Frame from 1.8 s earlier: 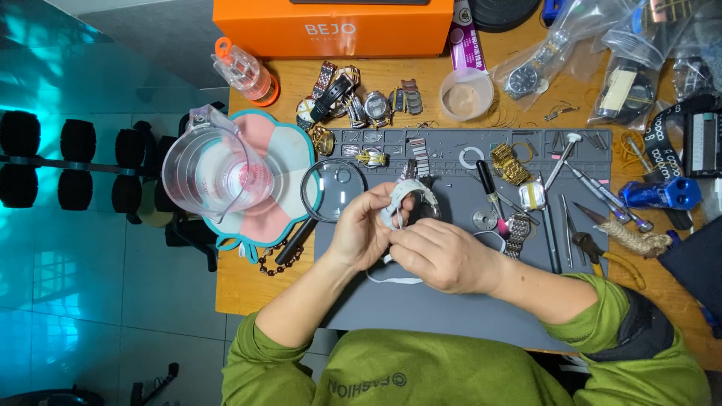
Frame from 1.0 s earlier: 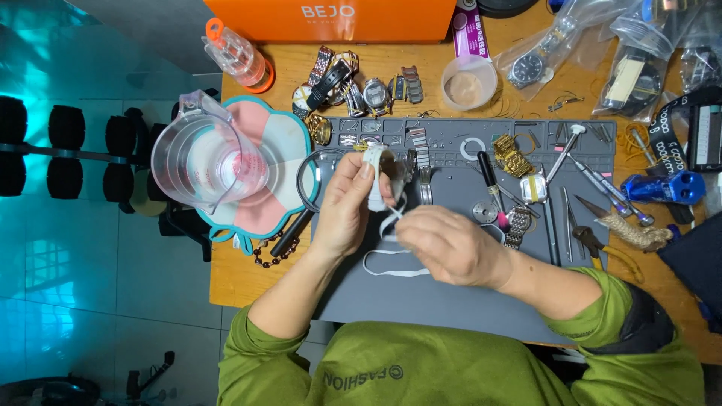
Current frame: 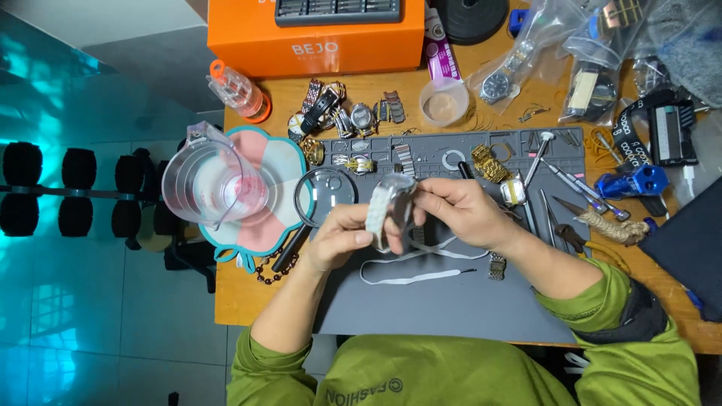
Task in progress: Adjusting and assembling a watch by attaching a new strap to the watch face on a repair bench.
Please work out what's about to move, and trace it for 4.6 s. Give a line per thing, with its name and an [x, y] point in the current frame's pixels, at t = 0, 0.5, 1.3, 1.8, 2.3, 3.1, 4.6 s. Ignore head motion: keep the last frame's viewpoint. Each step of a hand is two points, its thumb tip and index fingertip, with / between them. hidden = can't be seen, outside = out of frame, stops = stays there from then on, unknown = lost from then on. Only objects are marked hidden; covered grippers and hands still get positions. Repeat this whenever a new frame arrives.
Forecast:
white wristwatch: [390, 206] [409, 213] [368, 171] [384, 177] [408, 197] [415, 185] [392, 182]
white shoelace: [404, 259] [409, 258] [383, 260] [388, 258] [423, 253] [415, 256] [411, 250]
left hand: [370, 242]/[399, 229] [408, 229]/[421, 212] [364, 178]/[362, 162] [397, 201]/[380, 160] [415, 219]/[412, 182] [393, 209]/[403, 215] [394, 197]/[399, 200]
right hand: [417, 194]/[411, 213] [428, 192]/[413, 189] [401, 222]/[395, 214] [392, 229]/[393, 222] [411, 193]/[415, 195] [425, 172]/[418, 184] [421, 195]/[411, 202]

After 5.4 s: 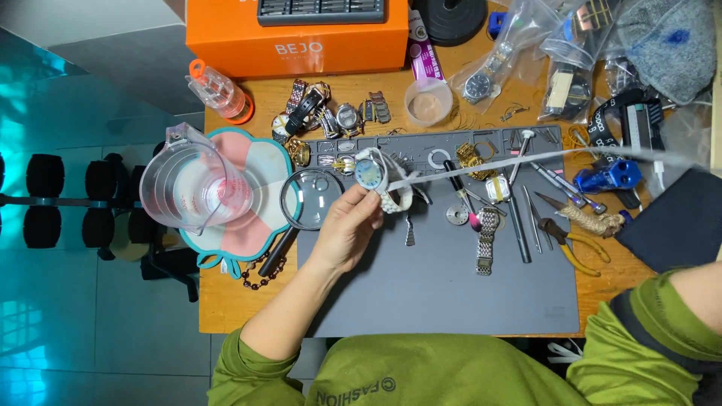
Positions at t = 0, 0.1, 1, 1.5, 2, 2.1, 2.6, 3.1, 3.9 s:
white wristwatch: [379, 178] [390, 186] [393, 194] [388, 191] [383, 187] [383, 187] [395, 199] [402, 192] [405, 188]
white shoelace: [541, 156] [541, 156] [537, 161] [525, 190] [526, 184] [526, 185] [538, 183] [528, 190] [531, 188]
left hand: [375, 190]/[382, 191] [386, 199]/[392, 201] [399, 206]/[401, 209] [396, 201]/[398, 201] [389, 198]/[391, 202] [392, 203]/[390, 201] [412, 219]/[404, 203] [406, 221]/[402, 193] [401, 220]/[389, 185]

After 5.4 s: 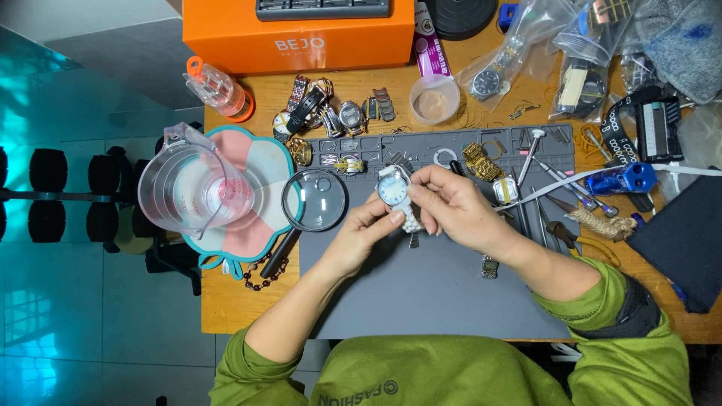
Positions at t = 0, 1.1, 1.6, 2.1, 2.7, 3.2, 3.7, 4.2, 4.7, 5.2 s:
white wristwatch: [396, 195] [378, 193] [376, 188] [383, 190] [385, 191] [381, 193] [365, 183] [341, 169] [403, 205] [421, 195]
white shoelace: [539, 192] [466, 190] [522, 146] [521, 148] [518, 147] [513, 156] [432, 191] [382, 311] [445, 279] [450, 268]
left hand: [404, 213]/[405, 222] [388, 212]/[380, 199] [389, 203]/[380, 191] [400, 206]/[389, 194] [395, 203]/[393, 201] [395, 202]/[393, 204] [380, 191]/[376, 192] [355, 178]/[349, 186] [420, 235]/[409, 212] [410, 226]/[406, 209]
right hand: [412, 188]/[406, 190] [522, 158]/[509, 158] [603, 149]/[592, 161] [415, 190]/[400, 188] [413, 190]/[409, 186] [400, 205]/[398, 198] [379, 243]/[377, 248] [379, 369]/[373, 362] [411, 218]/[419, 213] [426, 196]/[426, 205]

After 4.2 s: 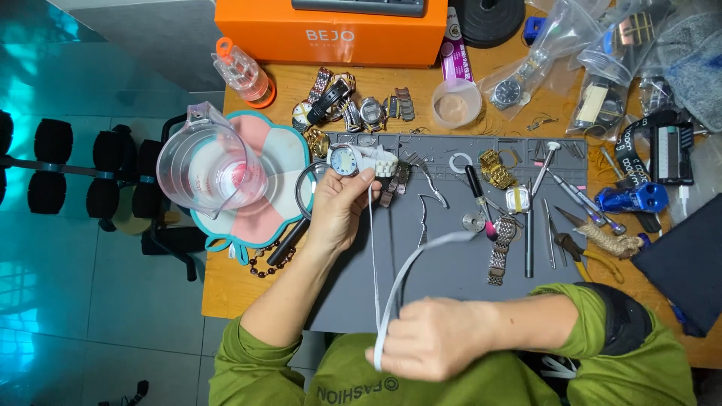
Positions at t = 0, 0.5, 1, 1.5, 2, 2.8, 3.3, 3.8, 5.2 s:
white wristwatch: [359, 161] [417, 203] [434, 195] [429, 194] [425, 196] [405, 187] [412, 190] [418, 200] [425, 208]
white shoelace: [389, 304] [452, 279] [457, 269] [456, 268] [456, 269] [467, 268] [468, 268] [456, 262] [559, 165]
left hand: [372, 172]/[364, 179] [430, 234]/[421, 211] [421, 225]/[417, 207] [414, 224]/[421, 218] [418, 224]/[422, 223] [393, 192]/[400, 193] [398, 197]/[406, 200] [410, 206]/[415, 208] [421, 214]/[427, 214]
right hand: [383, 361]/[377, 353] [425, 216]/[433, 212] [439, 197]/[438, 205] [433, 199]/[436, 208] [428, 201]/[430, 209] [592, 160]/[461, 179] [612, 201]/[459, 199] [443, 196]/[430, 193] [461, 195]/[452, 198]

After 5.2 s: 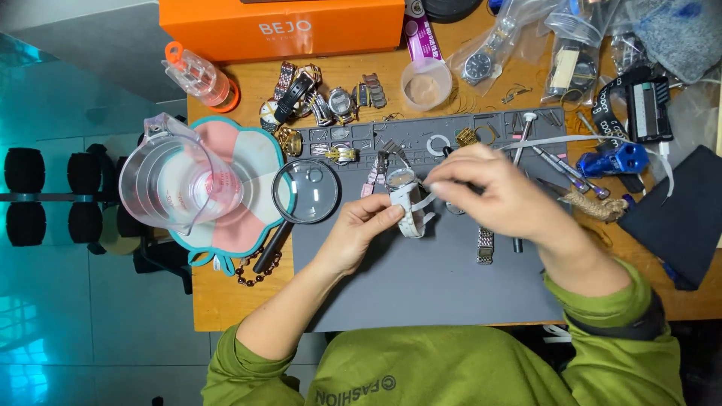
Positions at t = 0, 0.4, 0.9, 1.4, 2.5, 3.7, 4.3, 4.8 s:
white wristwatch: [406, 201] [405, 196] [410, 196] [408, 189] [407, 192] [420, 193] [402, 185] [398, 186]
white shoelace: [536, 142] [546, 140] [540, 148] [531, 175] [529, 176] [512, 192] stops
left hand: [403, 208]/[409, 207] [405, 210]/[409, 209] [402, 202]/[402, 212] [407, 206]/[409, 210] [415, 218]/[413, 213] [401, 205]/[396, 194] [406, 211]/[397, 205] [401, 206]/[396, 208]
right hand: [440, 183]/[432, 187] [425, 204]/[425, 208] [428, 195]/[429, 199] [410, 217]/[411, 216] [425, 200]/[431, 189] [424, 192]/[427, 199] [404, 195]/[403, 196] [410, 194]/[400, 193]

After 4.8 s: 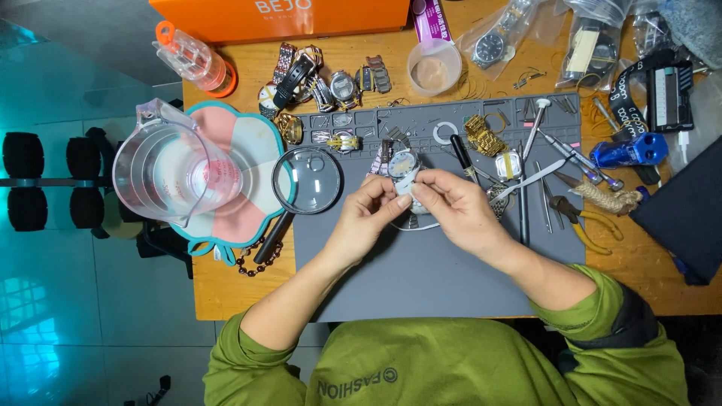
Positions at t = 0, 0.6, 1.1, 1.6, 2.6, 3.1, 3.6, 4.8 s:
white wristwatch: [405, 176] [408, 183] [394, 169] [405, 182] [397, 187] [382, 179] [381, 175] [416, 182]
white shoelace: [521, 184] [444, 199] [579, 163] [516, 140] [508, 140] [467, 189] [438, 199] [349, 293]
left hand: [408, 198]/[402, 199] [406, 198]/[402, 199] [388, 180]/[385, 177] [402, 195]/[398, 189] [413, 202]/[416, 200] [406, 185]/[410, 191] [401, 193]/[400, 189] [421, 213]/[412, 198]
right hand: [417, 186]/[407, 184] [449, 200]/[449, 203] outside/[714, 171] [449, 174]/[446, 199] [425, 185]/[421, 182] [409, 230]/[404, 228] [397, 249]/[395, 247] [425, 193]/[424, 191]

